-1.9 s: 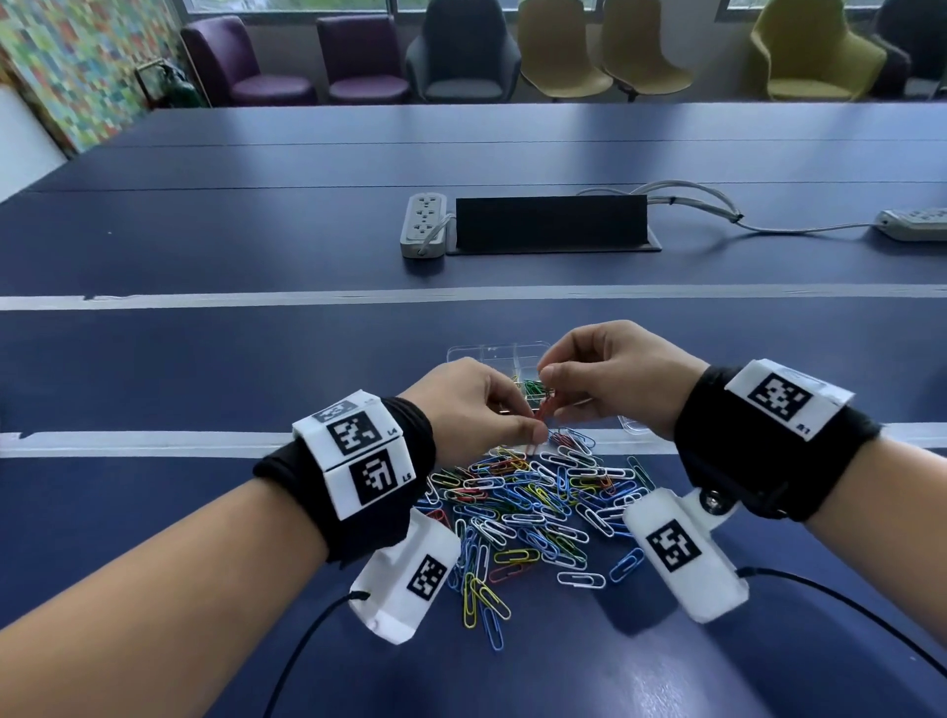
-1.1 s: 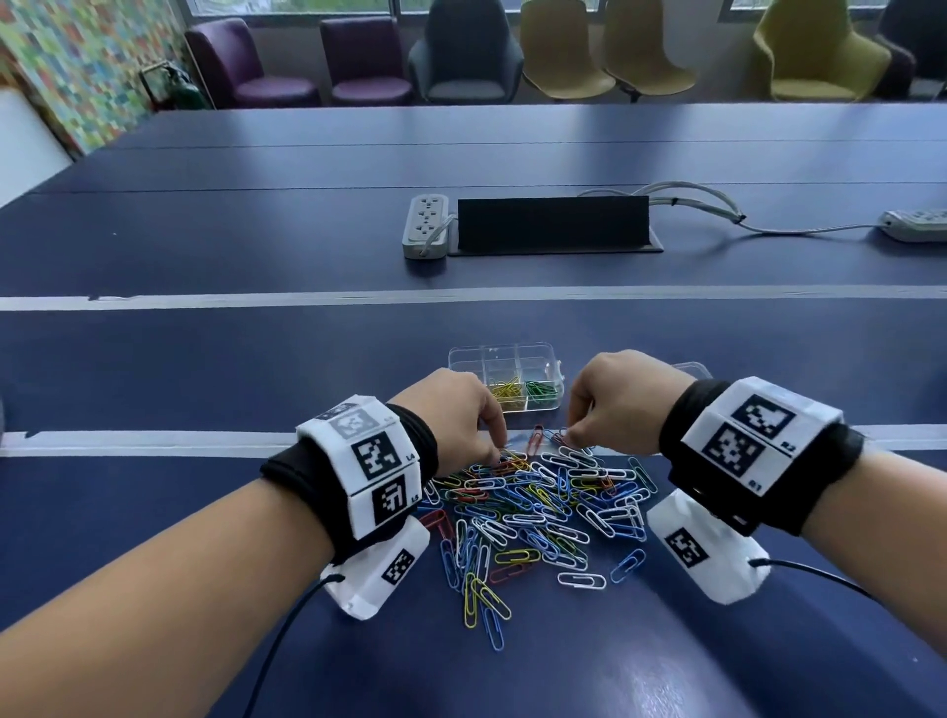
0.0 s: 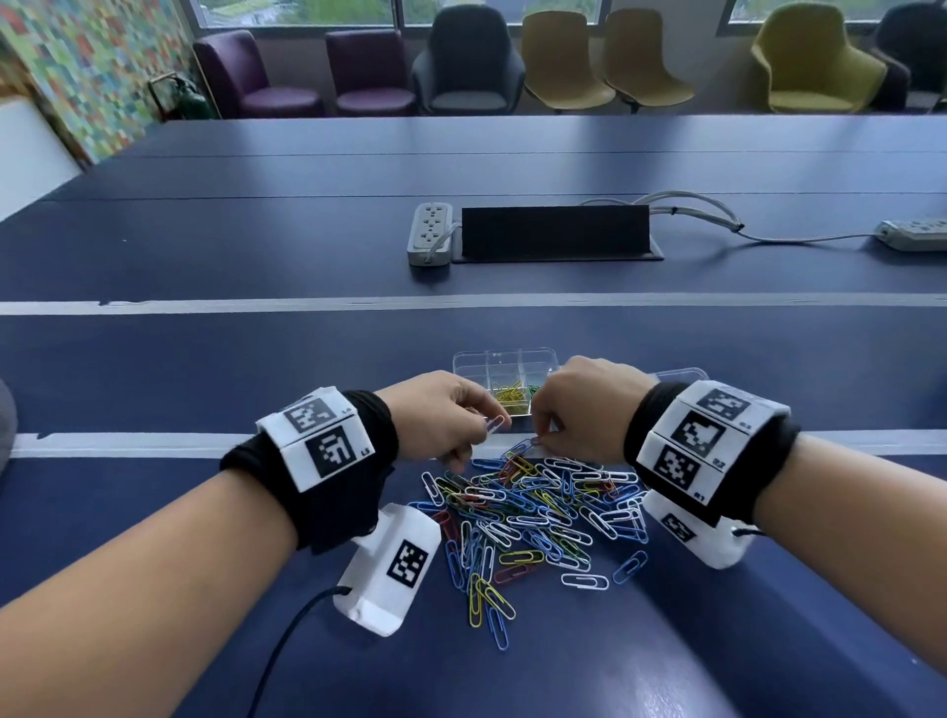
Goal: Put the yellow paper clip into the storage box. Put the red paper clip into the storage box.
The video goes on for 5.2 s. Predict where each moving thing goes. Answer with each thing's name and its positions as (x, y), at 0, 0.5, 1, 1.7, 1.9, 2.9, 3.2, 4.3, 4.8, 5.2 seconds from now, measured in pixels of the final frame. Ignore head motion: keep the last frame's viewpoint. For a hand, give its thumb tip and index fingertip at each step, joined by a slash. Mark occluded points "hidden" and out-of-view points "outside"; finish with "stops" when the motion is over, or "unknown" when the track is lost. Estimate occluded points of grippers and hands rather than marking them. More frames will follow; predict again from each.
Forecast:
red paper clips: hidden hidden hidden (583, 446) (575, 434) (541, 382) (532, 368) stops
white paper clips: (494, 423) (431, 444) hidden hidden hidden hidden hidden hidden (466, 399) (466, 399)
left hand: (478, 431)/(507, 433) (451, 464)/(451, 458) (436, 478)/(433, 477) (419, 456)/(414, 447) (424, 426)/(439, 416) (473, 378)/(505, 379) (474, 381)/(508, 369) (482, 381)/(499, 380) (450, 465)/(472, 461) (469, 461)/(477, 453)
right hand: (528, 432)/(529, 435) (531, 432)/(538, 434) (524, 401)/(544, 415) (560, 427)/(571, 437) (563, 443)/(576, 446) (538, 346)/(545, 353) (529, 338)/(517, 342) (589, 395)/(586, 380) (587, 390)/(590, 390) (545, 319)/(528, 329)

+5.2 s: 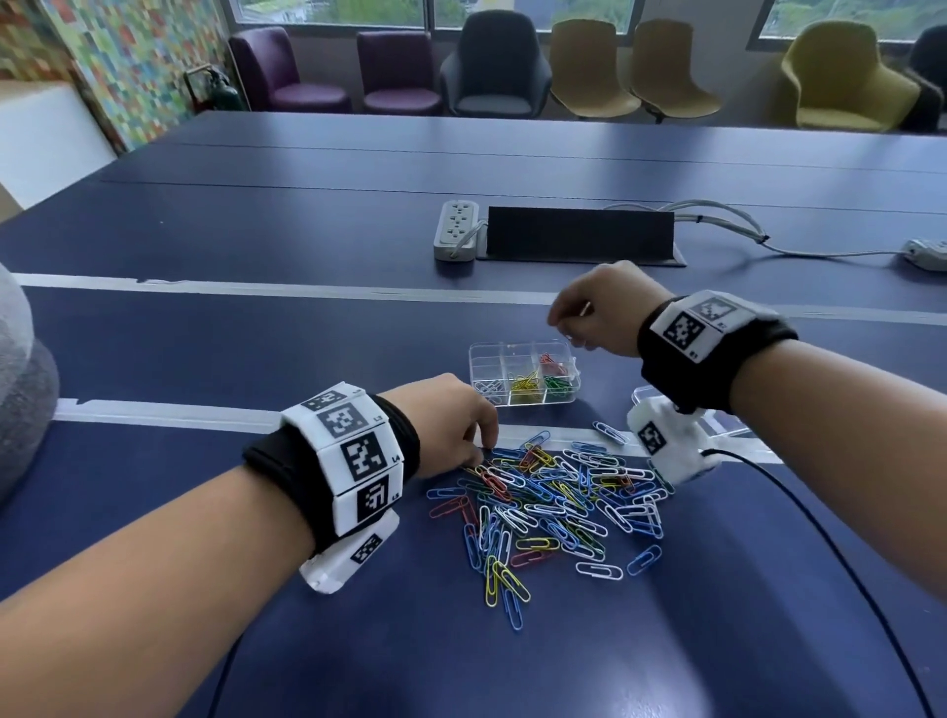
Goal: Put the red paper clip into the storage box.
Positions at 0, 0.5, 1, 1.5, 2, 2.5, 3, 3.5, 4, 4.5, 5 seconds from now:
blue paper clips: hidden hidden hidden hidden hidden hidden hidden hidden hidden (574, 420) (495, 398)
white paper clip: hidden hidden hidden hidden hidden hidden (628, 426) hidden hidden hidden (637, 396)
left hand: (489, 449)/(496, 443) (514, 446)/(513, 450) (519, 438)/(522, 439) (521, 433)/(511, 424) (532, 406)/(536, 419) (543, 430)/(534, 433) (555, 438)/(539, 435) (596, 410)/(593, 425) (601, 432)/(592, 436) (591, 409)/(592, 400) (489, 382)/(528, 366)
right hand: (569, 317)/(552, 326) (572, 330)/(550, 337) (611, 423)/(589, 426) (616, 412)/(592, 421) (586, 457)/(602, 454) (611, 439)/(634, 432) (635, 418)/(611, 431) (629, 453)/(629, 452) (634, 457)/(630, 459) (628, 456)/(654, 461) (647, 399)/(620, 380)

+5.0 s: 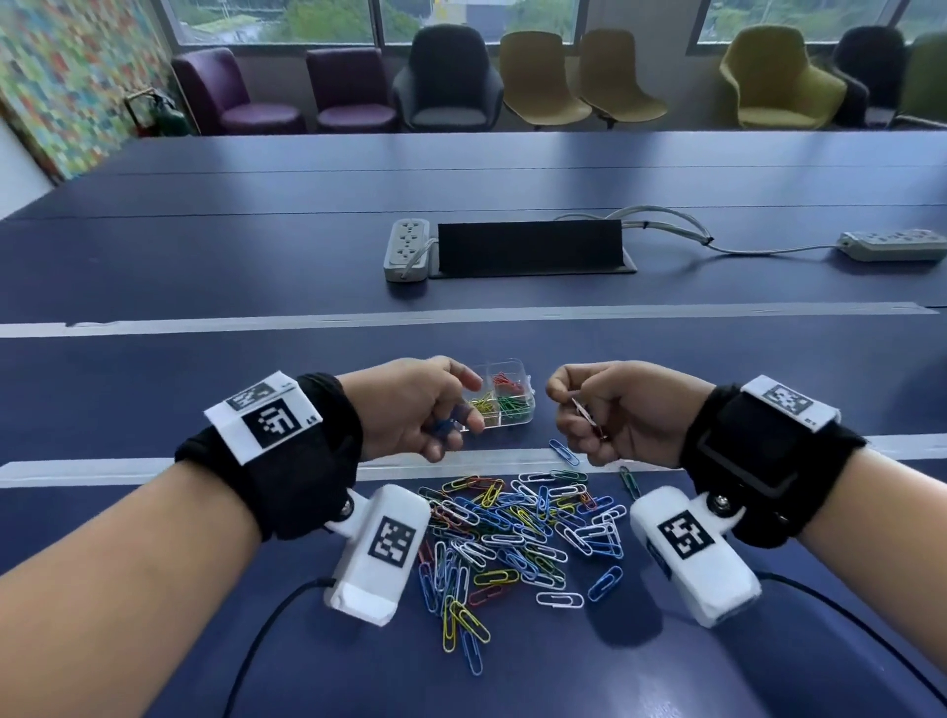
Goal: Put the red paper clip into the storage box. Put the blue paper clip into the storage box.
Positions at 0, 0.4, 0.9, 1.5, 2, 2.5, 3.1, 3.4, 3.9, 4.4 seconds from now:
blue paper clips: (445, 426) (443, 416) (440, 403) (437, 389) stops
white paper clip: (586, 415) (542, 380) hidden hidden hidden hidden hidden hidden hidden hidden
left hand: (437, 411)/(477, 391) (391, 390)/(432, 383) (426, 352)/(434, 342) (420, 369)/(457, 345) (466, 426)/(461, 428) (450, 485)/(446, 478) (479, 503)/(474, 494) (461, 478)/(481, 476) (480, 464)/(480, 480) (497, 527)/(501, 515)
right hand: (596, 417)/(568, 400) (550, 384)/(513, 386) (448, 381)/(433, 372) (475, 362)/(450, 358) (527, 431)/(514, 441) (559, 433)/(539, 446) (518, 459)/(503, 473) (493, 491)/(501, 489) (556, 462)/(545, 466) (537, 521)/(546, 524)

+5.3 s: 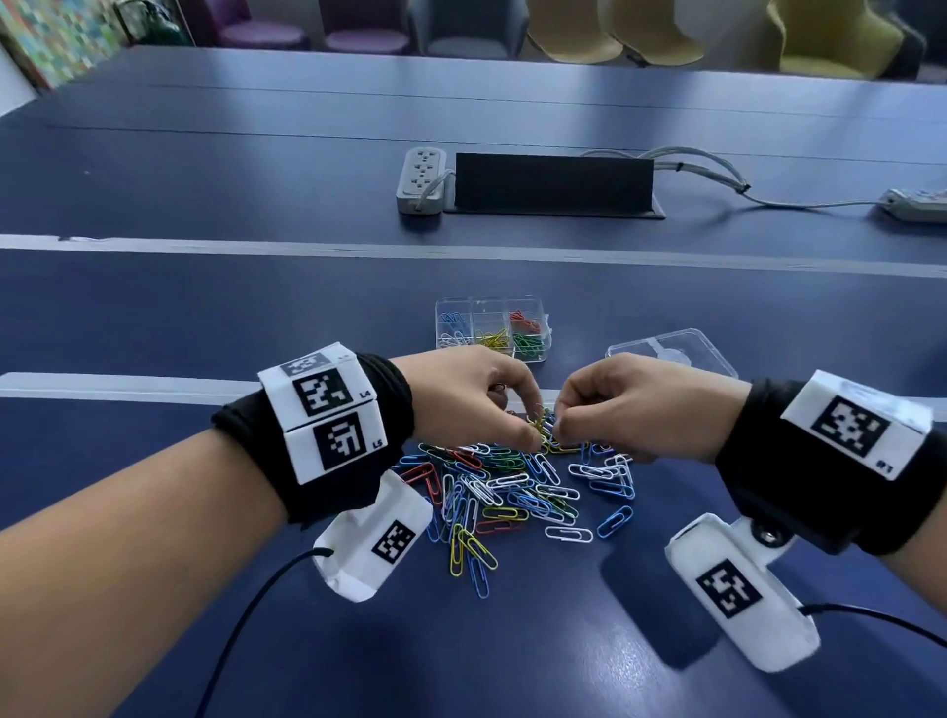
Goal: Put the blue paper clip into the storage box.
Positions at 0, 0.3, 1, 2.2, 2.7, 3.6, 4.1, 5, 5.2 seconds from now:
yellow paper clip: (542, 426) (537, 410) (547, 391) (535, 364) (530, 346) hidden hidden hidden hidden
blue paper clips: hidden (549, 408) (559, 390) (540, 395) (553, 369) (626, 342) hidden hidden (636, 403)
left hand: (545, 434)/(542, 422) (538, 422)/(539, 420) (556, 384)/(555, 397) (541, 373)/(528, 385) (528, 352)/(521, 371) (532, 414)/(507, 417) (524, 438)/(510, 431) (531, 426)/(515, 418) (525, 424)/(515, 426)
right hand: (547, 428)/(558, 441) (548, 430)/(560, 438) (557, 410)/(575, 414) (533, 404)/(565, 416) (550, 387)/(584, 401) (584, 331)/(624, 355) (563, 423)/(618, 417) (573, 412)/(591, 426) (614, 388)/(610, 379)

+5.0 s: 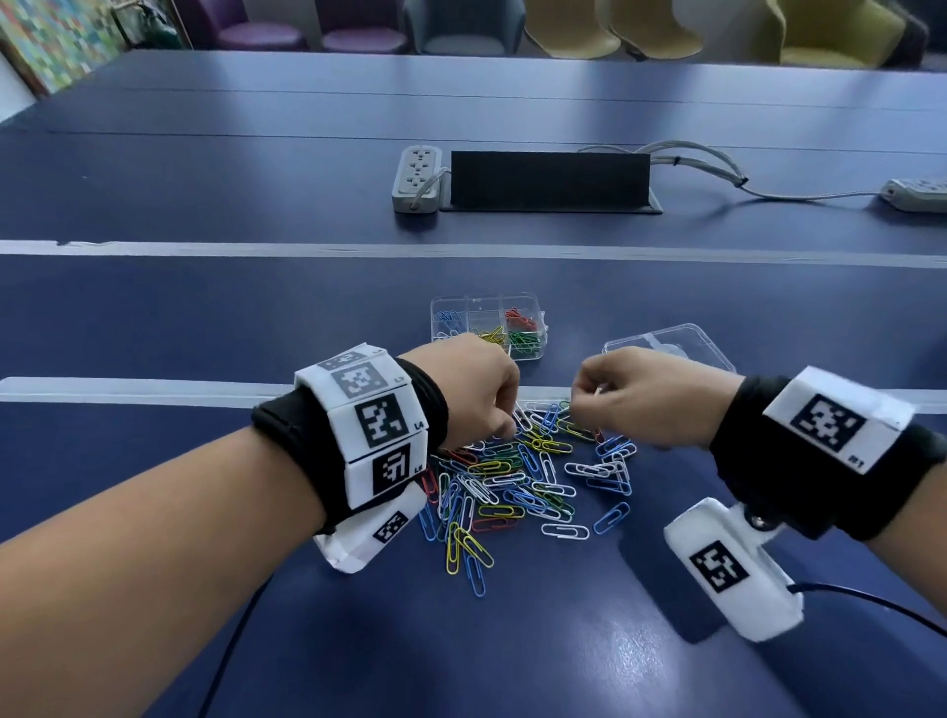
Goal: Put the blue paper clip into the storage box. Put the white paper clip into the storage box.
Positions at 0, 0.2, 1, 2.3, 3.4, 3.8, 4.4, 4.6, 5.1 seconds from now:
blue paper clips: hidden (631, 400) hidden hidden (539, 288) (514, 299) (480, 314) stops
left hand: (527, 423)/(511, 416) (520, 422)/(511, 424) (518, 382)/(481, 404) (413, 426)/(410, 433) (404, 315)/(427, 308) (446, 292)/(469, 292) (442, 296)/(467, 282) (445, 291)/(461, 285) (441, 293)/(465, 301)
right hand: (568, 409)/(586, 422) (609, 385)/(604, 375) (540, 418)/(532, 405) (515, 387)/(530, 388) (520, 284)/(497, 285) (494, 297)/(482, 305) (479, 292)/(474, 282) (463, 307)/(473, 297) (495, 290)/(490, 296)

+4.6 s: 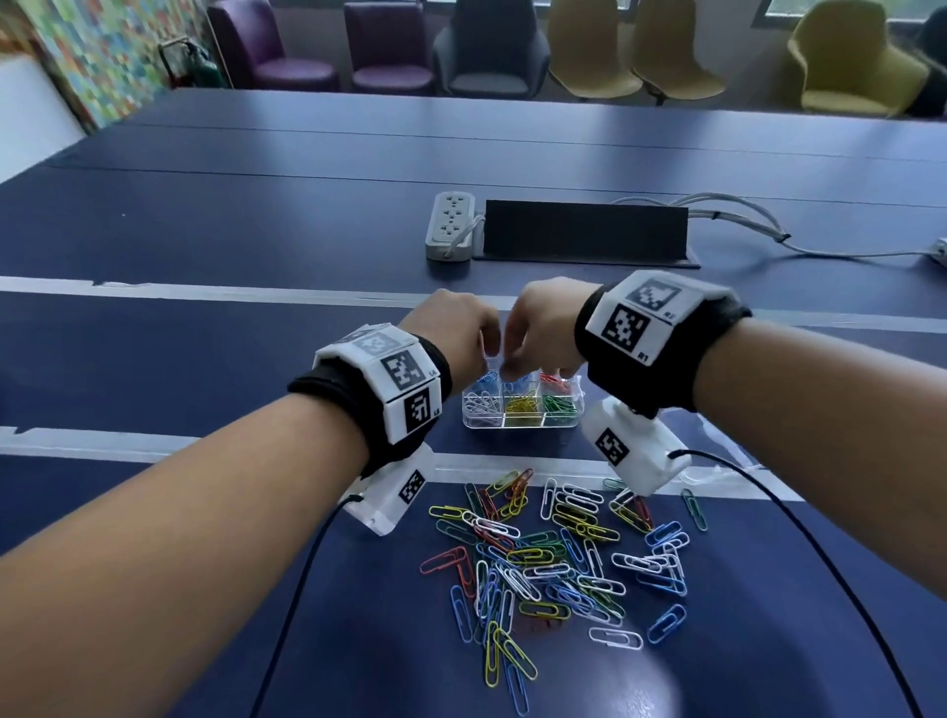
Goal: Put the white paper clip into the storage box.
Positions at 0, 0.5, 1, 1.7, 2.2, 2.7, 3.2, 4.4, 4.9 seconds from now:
bunch of white paper clips: (579, 497) (579, 497) (579, 497) (577, 492) (570, 487) (570, 481) (675, 479) (688, 537) hidden
bunch of white paper clips: hidden hidden hidden hidden hidden hidden (484, 492) (459, 499) hidden
left hand: (482, 355)/(498, 348) (479, 357)/(503, 365) (505, 464)/(502, 467) (544, 481)/(547, 493) (506, 497)/(509, 496) (518, 519)/(509, 512) (511, 495)/(506, 487) (473, 487)/(485, 462) (517, 511)/(512, 500)
right hand: (501, 372)/(510, 360) (534, 353)/(527, 358) (572, 487)/(569, 481) (592, 472)/(564, 475) (565, 479)/(545, 480) (575, 480)/(564, 486) (667, 456)/(648, 457) (675, 512)/(661, 521) (635, 553)/(639, 561)

